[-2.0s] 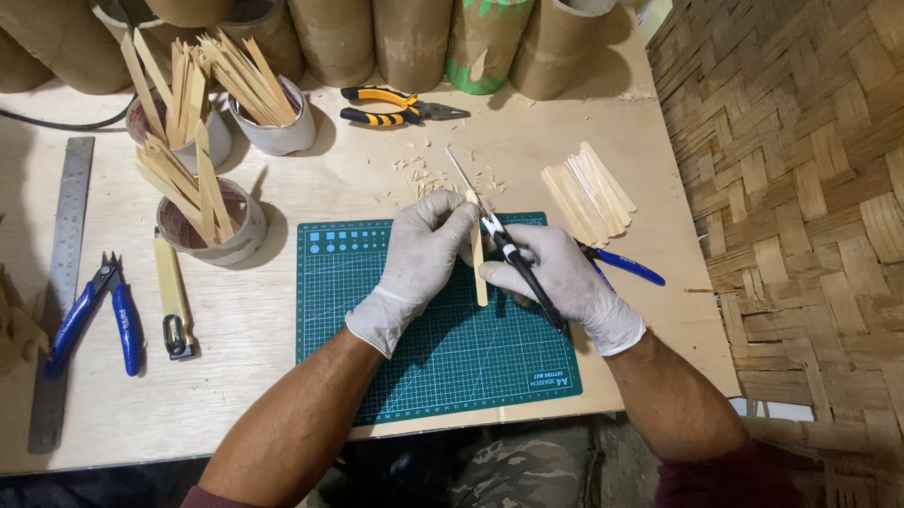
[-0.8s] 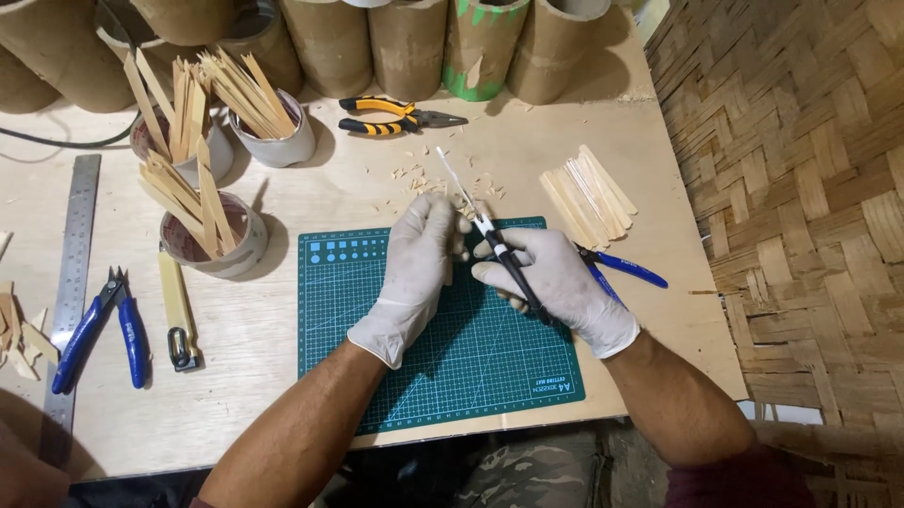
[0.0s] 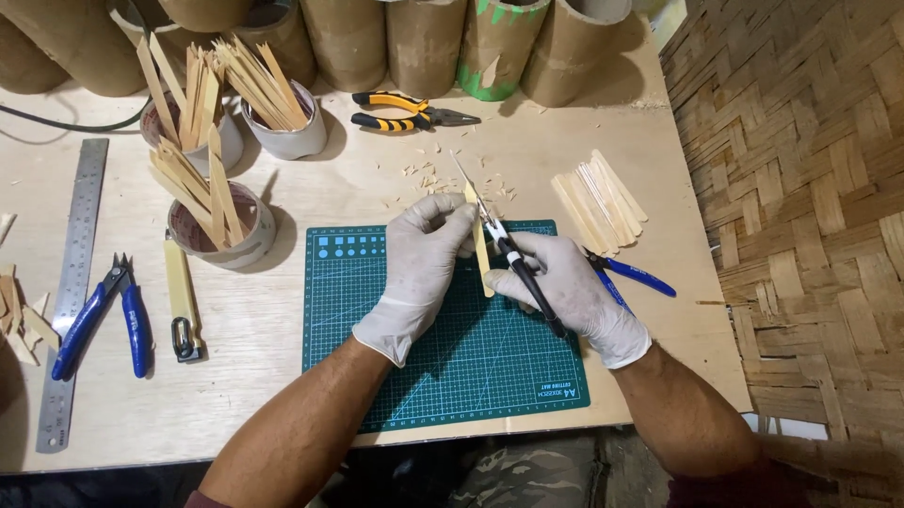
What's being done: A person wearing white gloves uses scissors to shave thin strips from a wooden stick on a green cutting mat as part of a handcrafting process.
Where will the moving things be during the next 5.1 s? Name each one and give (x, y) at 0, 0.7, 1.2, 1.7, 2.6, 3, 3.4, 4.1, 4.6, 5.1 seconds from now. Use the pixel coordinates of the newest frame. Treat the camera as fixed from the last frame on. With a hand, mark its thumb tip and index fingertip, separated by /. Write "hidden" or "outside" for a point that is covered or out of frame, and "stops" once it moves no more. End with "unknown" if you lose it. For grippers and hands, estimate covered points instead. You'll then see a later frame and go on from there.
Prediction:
black and white scissors: (497, 233) (497, 234) (497, 237) (498, 237) (493, 236) (511, 219) (517, 222) (491, 251) (470, 256) (628, 190)
flat wooden craft stick: (479, 241) (479, 244) (480, 248) (487, 258) (481, 254) (469, 225) (460, 205) (169, 167) hidden hidden
left hand: (476, 208)/(476, 208) (479, 211)/(479, 215) (477, 213)/(476, 217) (484, 223)/(484, 228) (479, 223)/(476, 228) (468, 203)/(468, 201) (463, 213)/(464, 202) (199, 184)/(184, 172) (403, 275)/(404, 253) (467, 242)/(495, 222)
right hand: (484, 278)/(486, 258) (484, 280)/(483, 261) (486, 282)/(487, 273) (487, 282)/(492, 280) (479, 279)/(490, 281) (487, 263)/(496, 242) (488, 267)/(501, 225) (473, 314)/(489, 255) (465, 295)/(492, 261) (619, 218)/(654, 183)

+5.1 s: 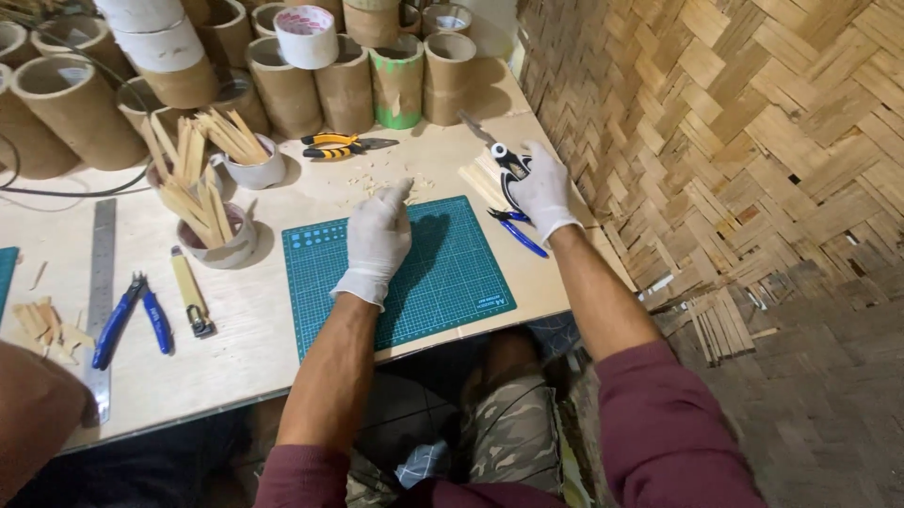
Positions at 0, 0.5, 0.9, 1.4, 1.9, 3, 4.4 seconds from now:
black and white scissors: (503, 155) (508, 166) (496, 140) (408, 171) (397, 190) (396, 190) (397, 197)
flat wooden craft stick: hidden hidden (471, 150) (375, 182) (372, 194) (376, 200) (388, 220)
left hand: (398, 205)/(411, 181) (398, 203)/(410, 180) (405, 195)/(407, 180) (378, 176)/(372, 170) (372, 171)/(364, 167) (378, 177)/(369, 171) (382, 186)/(383, 190)
right hand: (502, 175)/(519, 148) (511, 186)/(524, 166) (494, 154)/(492, 146) (400, 198)/(393, 173) (399, 222)/(395, 207) (395, 221)/(390, 203) (397, 228)/(392, 218)

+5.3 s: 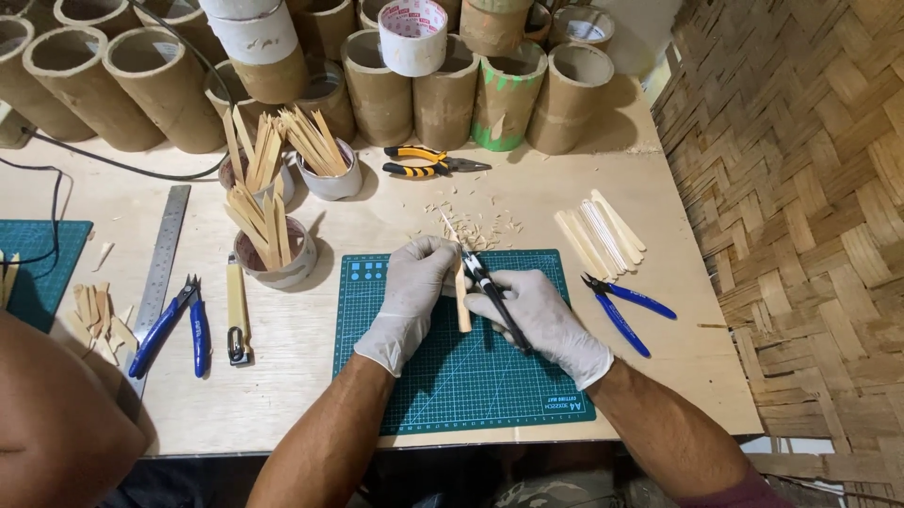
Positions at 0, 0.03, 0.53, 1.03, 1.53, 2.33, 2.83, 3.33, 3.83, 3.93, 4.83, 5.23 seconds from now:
black and white scissors: (473, 264) (474, 264) (477, 255) (476, 260) (474, 259) (476, 259) (478, 257) (481, 258) (479, 260) (479, 262) (498, 240) (496, 246)
flat wooden craft stick: (460, 286) (461, 286) (441, 262) (457, 263) (453, 263) (454, 265) (461, 266) (470, 276) (468, 280) (470, 281) (377, 210) (239, 211)
left hand: (458, 252)/(457, 257) (457, 252)/(457, 257) (439, 220)/(439, 223) (459, 233)/(450, 230) (460, 235)/(452, 229) (459, 231)/(452, 227) (462, 232)/(457, 232) (475, 245)/(469, 246) (468, 251)/(464, 251) (468, 252)/(466, 252) (387, 203)/(380, 192) (247, 213)/(238, 211)
right hand: (457, 300)/(477, 313) (457, 300)/(478, 314) (462, 293)/(469, 279) (457, 293)/(460, 268) (463, 299)/(465, 277) (465, 299)/(467, 272) (467, 300)/(469, 272) (471, 302)/(470, 282) (473, 302)/(477, 290) (473, 304)/(474, 293) (477, 275)/(489, 259) (475, 277)/(492, 266)

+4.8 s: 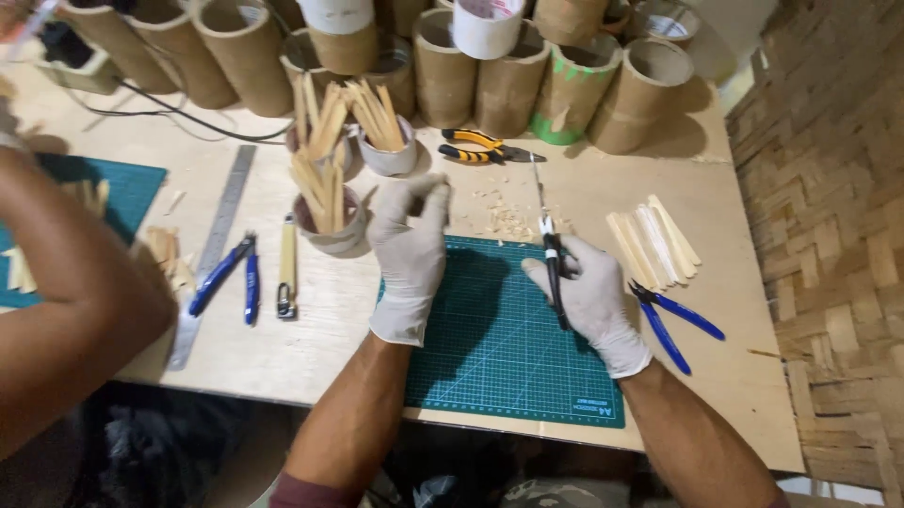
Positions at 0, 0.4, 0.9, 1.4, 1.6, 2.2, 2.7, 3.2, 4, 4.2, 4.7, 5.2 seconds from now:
black and white scissors: (548, 233) (545, 238) (674, 183) (682, 204) (669, 208) (688, 211) (581, 215) (540, 234) (530, 237) stops
flat wooden craft stick: (435, 186) (304, 173) hidden hidden hidden hidden hidden hidden hidden hidden hidden hidden
flat wooden craft stick: hidden hidden hidden hidden hidden hidden (546, 251) (511, 261) (490, 235) (498, 237) (505, 245) (506, 245)
left hand: (445, 181)/(440, 169) (311, 175)/(304, 173) (496, 224)/(512, 206) (501, 223)/(510, 204) (504, 226)/(512, 207) (505, 225)/(511, 208) (522, 227)/(525, 211) (518, 222)/(521, 219) (493, 210)/(500, 205) (501, 211)/(503, 208) stops
right hand: (522, 265)/(535, 251) (520, 266)/(538, 258) (661, 203)/(675, 193) (676, 227)/(689, 215) (667, 232)/(675, 218) (680, 230)/(693, 232) (550, 253)/(557, 221) (510, 270)/(526, 230) (511, 277)/(518, 253) (512, 282)/(516, 256) (514, 287)/(517, 260) (503, 281)/(509, 256)

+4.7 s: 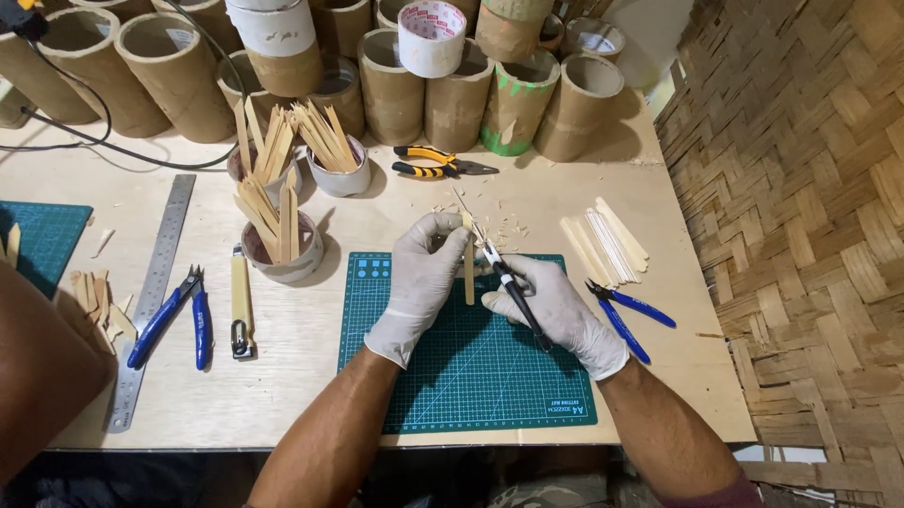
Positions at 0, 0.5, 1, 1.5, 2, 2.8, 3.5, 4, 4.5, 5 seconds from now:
flat wooden craft stick: (469, 260) (470, 260) (472, 268) (481, 283) (478, 286) (454, 261) (468, 268) (469, 269) (471, 271) (480, 283)
left hand: (468, 230)/(466, 226) (467, 230)/(466, 226) (470, 236)/(469, 239) (476, 251)/(476, 252) (473, 253)/(472, 255) (459, 231)/(460, 228) (474, 237)/(467, 231) (472, 236)/(467, 233) (476, 237)/(471, 236) (479, 248)/(474, 254)
right hand: (482, 301)/(482, 273) (472, 297)/(475, 270) (479, 302)/(479, 281) (482, 304)/(485, 300) (479, 304)/(490, 311) (475, 289)/(482, 279) (474, 298)/(477, 278) (474, 299)/(475, 279) (476, 302)/(479, 284) (482, 299)/(482, 294)

